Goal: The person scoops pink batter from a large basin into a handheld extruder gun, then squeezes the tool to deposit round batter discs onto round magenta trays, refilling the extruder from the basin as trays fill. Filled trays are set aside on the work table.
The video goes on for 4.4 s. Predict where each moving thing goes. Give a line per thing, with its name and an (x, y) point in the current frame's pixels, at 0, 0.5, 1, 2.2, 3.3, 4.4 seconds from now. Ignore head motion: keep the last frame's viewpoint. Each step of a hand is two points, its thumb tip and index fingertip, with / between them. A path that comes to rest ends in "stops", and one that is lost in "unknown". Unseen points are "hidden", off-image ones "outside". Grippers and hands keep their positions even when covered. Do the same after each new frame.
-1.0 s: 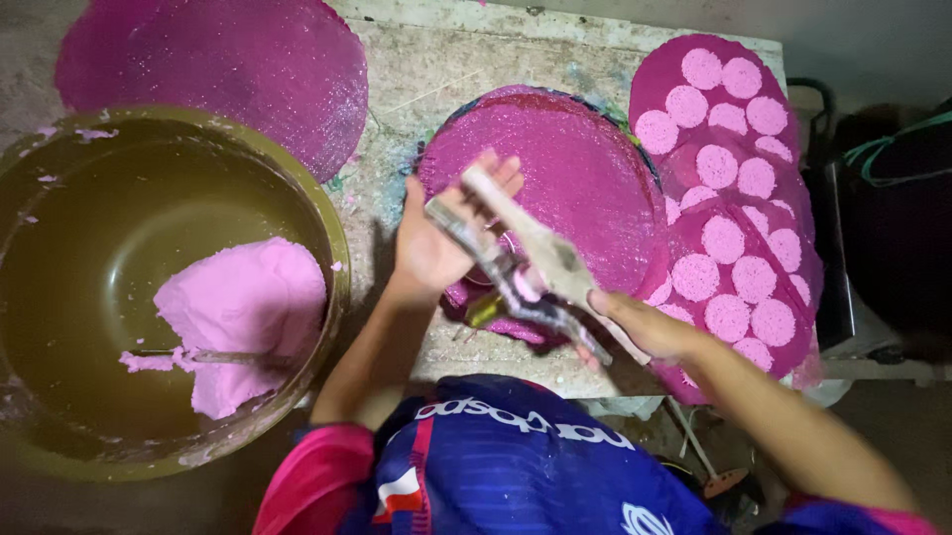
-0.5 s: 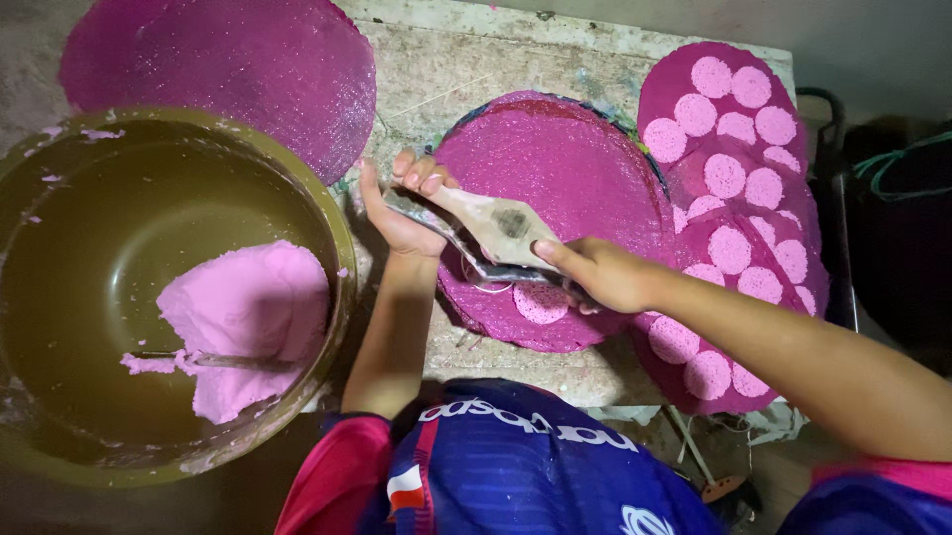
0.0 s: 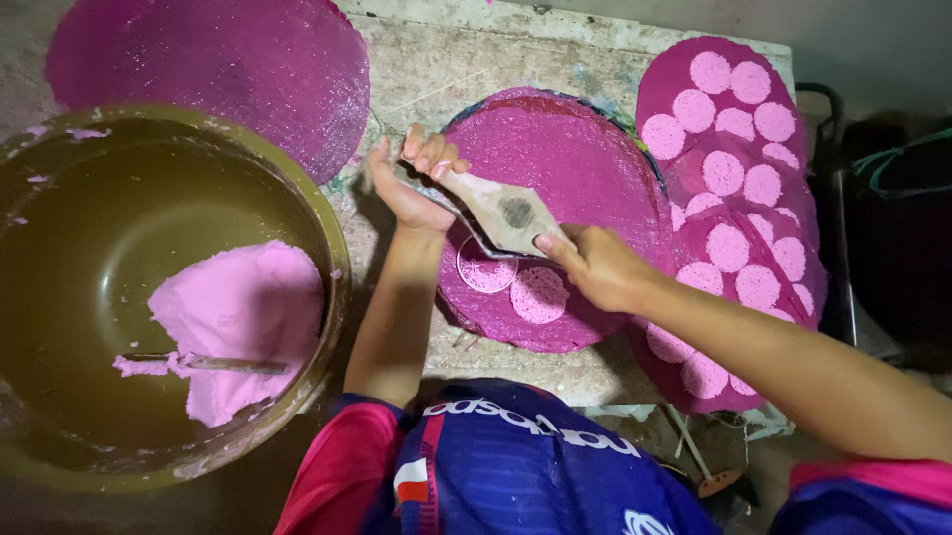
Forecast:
wooden hand-press batter extruder: (498, 220) (505, 226) (490, 213) (534, 407) (286, 348) outside
left hand: (380, 135)/(408, 157) (393, 151)/(419, 167) (368, 135)/(409, 147) (520, 377)/(547, 355) (277, 395)/(310, 389) (33, 315)/outside
right hand: (541, 238)/(553, 250) (550, 237)/(571, 271) (540, 234)/(540, 232) (624, 441)/(639, 396) (364, 337)/(328, 325) (193, 355)/(152, 331)

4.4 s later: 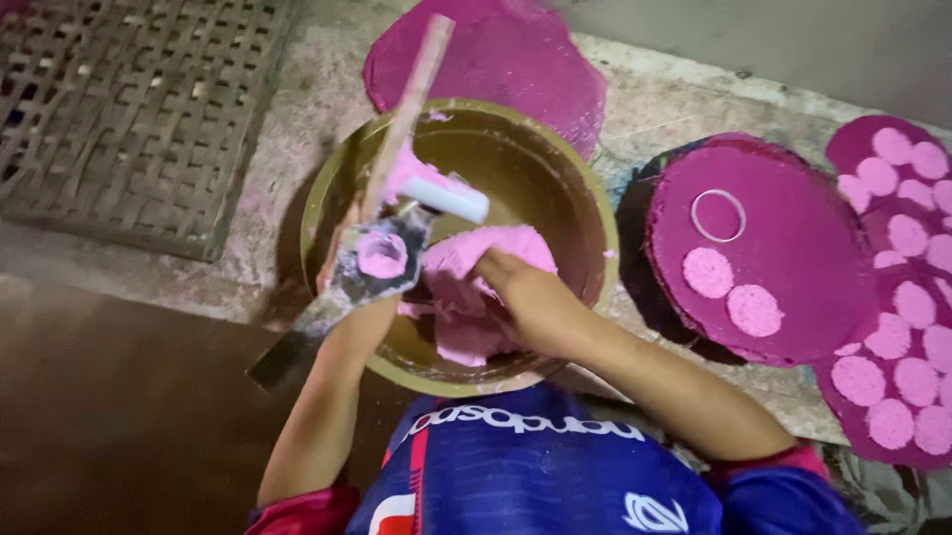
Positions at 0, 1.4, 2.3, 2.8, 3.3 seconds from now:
wooden hand-press batter extruder: (379, 238) (391, 197) (440, 227) (425, 246) (297, 171)
narrow batter-coated spatula: (451, 311) (474, 231) (514, 239) (555, 255) (516, 274)
left hand: (419, 248)/(366, 196) (410, 212)/(398, 187) (443, 232)/(426, 166) (434, 258)/(434, 208) (346, 210)/(339, 186)
right hand: (501, 307)/(481, 280) (512, 275)/(495, 223) (528, 256)/(520, 246) (540, 283)/(534, 263) (542, 291)/(516, 262)

